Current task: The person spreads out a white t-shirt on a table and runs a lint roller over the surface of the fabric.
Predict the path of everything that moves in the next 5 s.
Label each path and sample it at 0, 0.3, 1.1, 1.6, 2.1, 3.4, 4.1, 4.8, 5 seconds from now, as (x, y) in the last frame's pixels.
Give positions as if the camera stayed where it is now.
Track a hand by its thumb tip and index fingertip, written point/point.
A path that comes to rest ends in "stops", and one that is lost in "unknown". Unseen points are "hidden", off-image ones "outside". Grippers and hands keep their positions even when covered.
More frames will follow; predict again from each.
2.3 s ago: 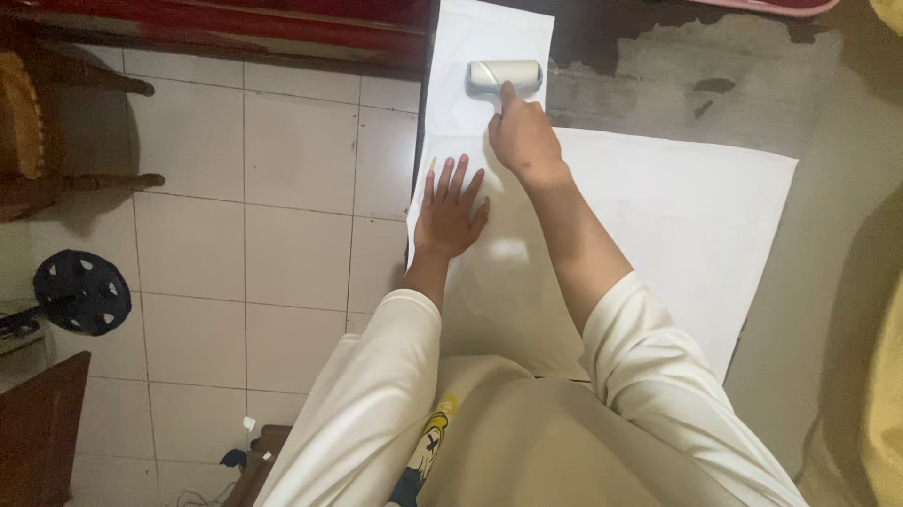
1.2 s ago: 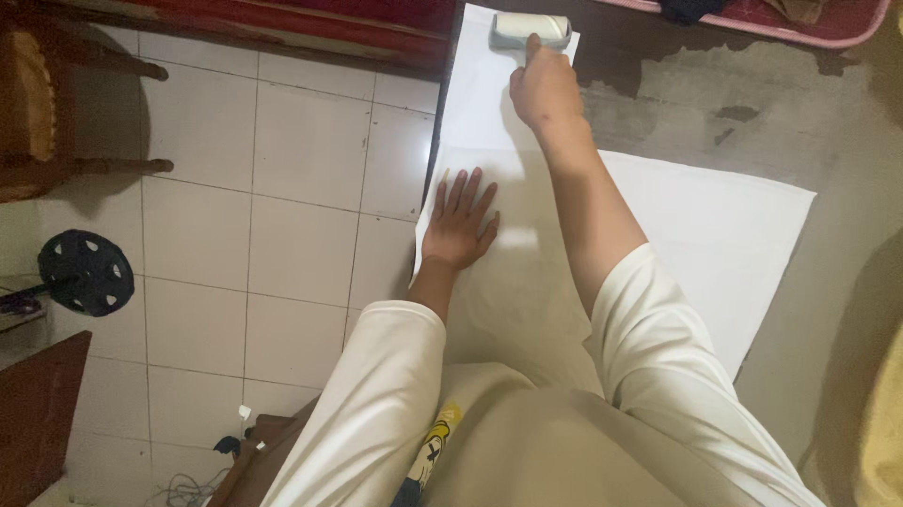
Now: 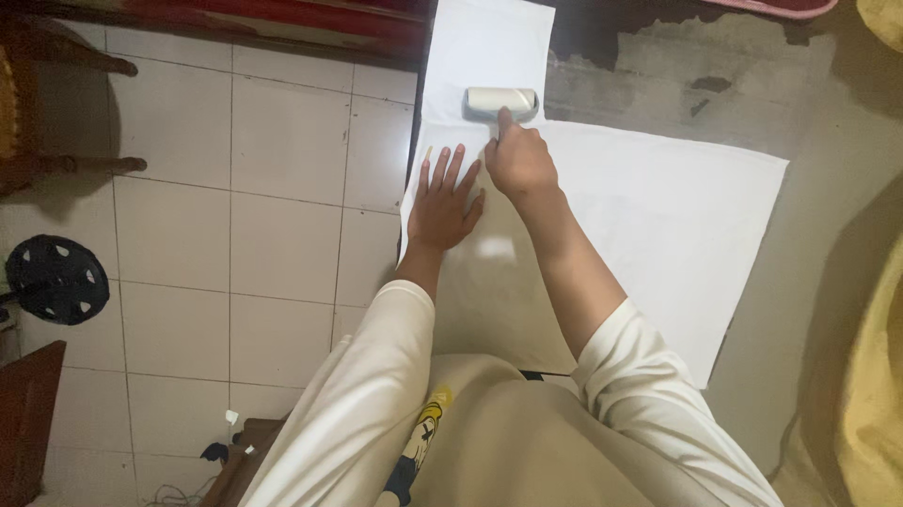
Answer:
white lint roller: (501, 104) (502, 107) (465, 79) (460, 72) (462, 25) outside (517, 175) (473, 175) (469, 185)
left hand: (481, 200)/(476, 162) (483, 195)/(478, 157) (477, 181)/(471, 148) (476, 189)/(468, 151) (474, 187)/(468, 151) (472, 190)/(468, 153) (452, 183)/(464, 164) (474, 301)/(475, 264) (476, 302)/(474, 262)
right hand: (496, 143)/(507, 110) (496, 147)/(507, 111) (457, 124)/(469, 92) (455, 107)/(466, 79) (455, 71)/(468, 35) (459, 42)/outside (516, 220)/(531, 185) (467, 219)/(476, 184) (461, 219)/(471, 187)

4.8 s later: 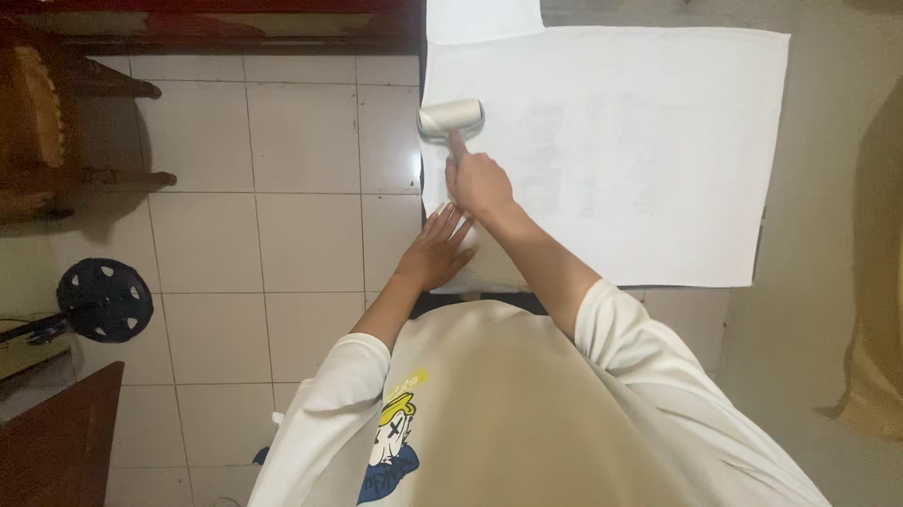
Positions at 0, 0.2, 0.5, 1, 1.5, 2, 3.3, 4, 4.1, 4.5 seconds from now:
white lint roller: (451, 120) (450, 132) (446, 110) (442, 107) (444, 128) (442, 125) (483, 131) (482, 116) (482, 111) (483, 138)
right hand: (452, 166)/(457, 130) (447, 168)/(453, 136) (445, 152)/(450, 119) (440, 151)/(447, 115) (442, 168)/(448, 135) (444, 160)/(447, 133) (482, 160)/(488, 132) (482, 147)/(486, 120) (481, 150)/(486, 121) (480, 174)/(486, 148)

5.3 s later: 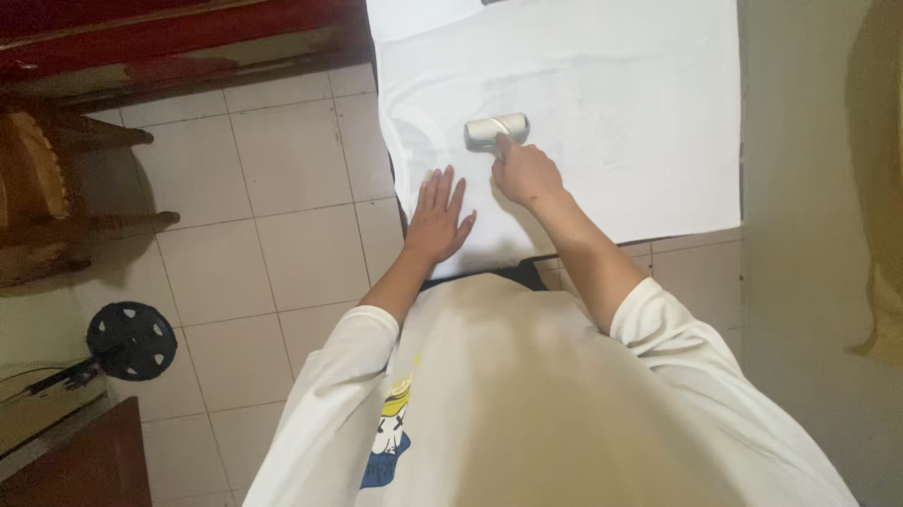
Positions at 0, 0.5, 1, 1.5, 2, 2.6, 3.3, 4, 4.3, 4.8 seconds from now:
white lint roller: (497, 132) (497, 86) (497, 85) (500, 98) (505, 117) (545, 121) (540, 84) (539, 73) (542, 90) (544, 112)
left hand: (473, 215)/(460, 178) (489, 214)/(474, 175) (492, 217)/(475, 174) (494, 228)/(476, 174) stops
right hand: (502, 158)/(501, 134) (500, 129)/(503, 95) (500, 114)/(501, 83) (503, 138)/(504, 106) (507, 155)/(508, 121) (549, 153)/(548, 124) (545, 115)/(542, 85) (544, 108)/(542, 81) (547, 127)/(546, 98) (549, 146)/(548, 114)

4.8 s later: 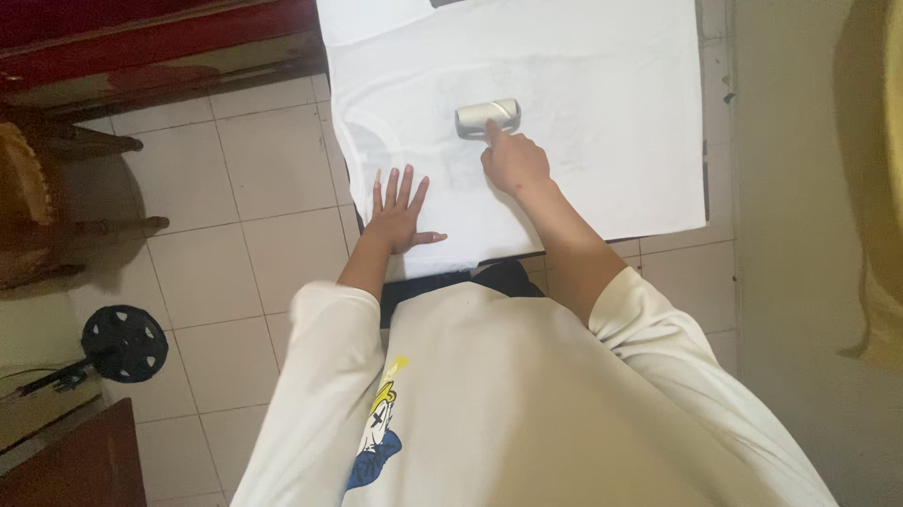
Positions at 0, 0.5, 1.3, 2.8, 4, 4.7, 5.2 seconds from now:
white lint roller: (487, 118) (490, 128) (527, 106) (524, 113) (555, 110) (549, 84) (548, 81)
left hand: (445, 241)/(424, 179) (443, 239)/(424, 177) (443, 242)/(424, 179) (440, 238)/(422, 175) (450, 219)/(418, 175) (503, 204)/(451, 158) (503, 205)/(450, 157)
right hand: (492, 152)/(492, 119) (493, 164)/(492, 130) (532, 141)/(531, 112) (532, 148)/(531, 117) (558, 139)/(559, 113) (552, 115)/(552, 83) (551, 112)/(551, 86)

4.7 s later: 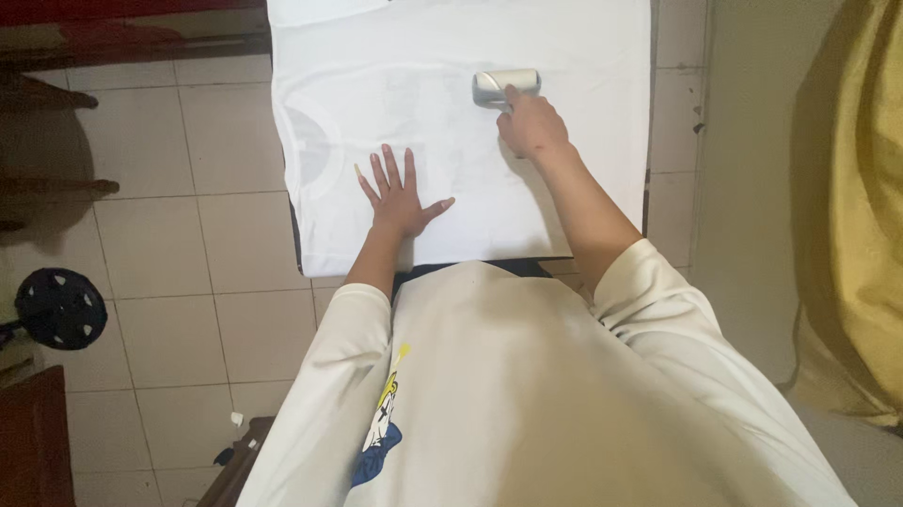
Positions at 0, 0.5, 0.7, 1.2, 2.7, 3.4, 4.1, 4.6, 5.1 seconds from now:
white lint roller: (506, 86) (505, 82) (505, 97) (506, 122) (542, 85) (542, 88) (545, 114) (549, 124) (595, 119)
left hand: (452, 202)/(403, 150) (452, 203)/(402, 148) (453, 204)/(403, 150) (453, 202)/(403, 147) (450, 204)/(402, 148) (452, 203)/(403, 149) (452, 201)/(401, 145) (452, 200)/(401, 142) (458, 178)/(412, 142)
right hand: (506, 117)/(510, 85) (505, 115)/(508, 88) (504, 129)/(510, 107) (502, 154)/(510, 124) (539, 131)/(547, 94) (544, 123)/(546, 93) (541, 154)/(547, 119) (551, 164)/(553, 130) (594, 157)/(597, 123)

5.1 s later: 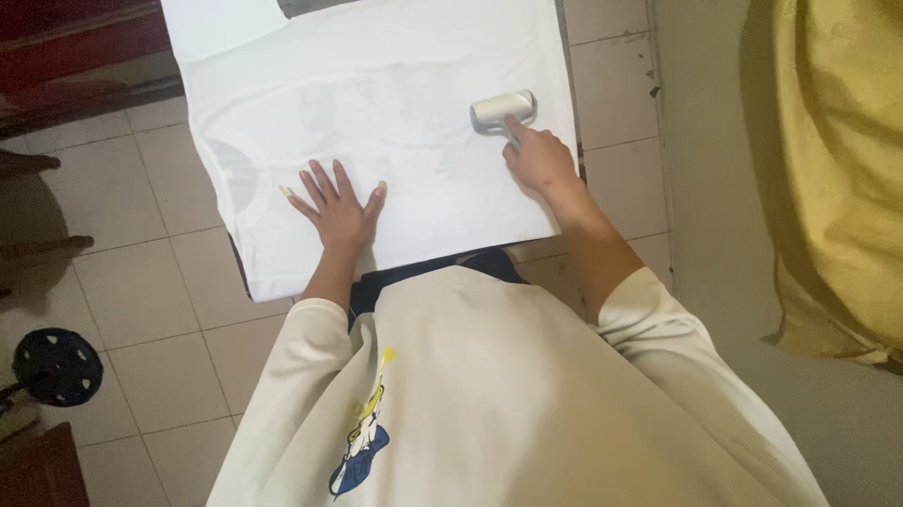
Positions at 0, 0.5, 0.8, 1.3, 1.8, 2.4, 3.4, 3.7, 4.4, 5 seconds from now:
white lint roller: (504, 111) (506, 91) (505, 76) (504, 72) (512, 106) (517, 123) (542, 90) (540, 76) (537, 60) (540, 96)
left hand: (385, 190)/(337, 163) (464, 206)/(431, 154) stops
right hand: (510, 148)/(509, 115) (514, 134)/(513, 98) (510, 120)/(511, 83) (515, 108)/(510, 77) (523, 139)/(516, 107) (524, 156)/(521, 125) (547, 127)/(549, 96) (547, 112)/(547, 80) (541, 96)/(541, 62) (543, 134)/(546, 99)

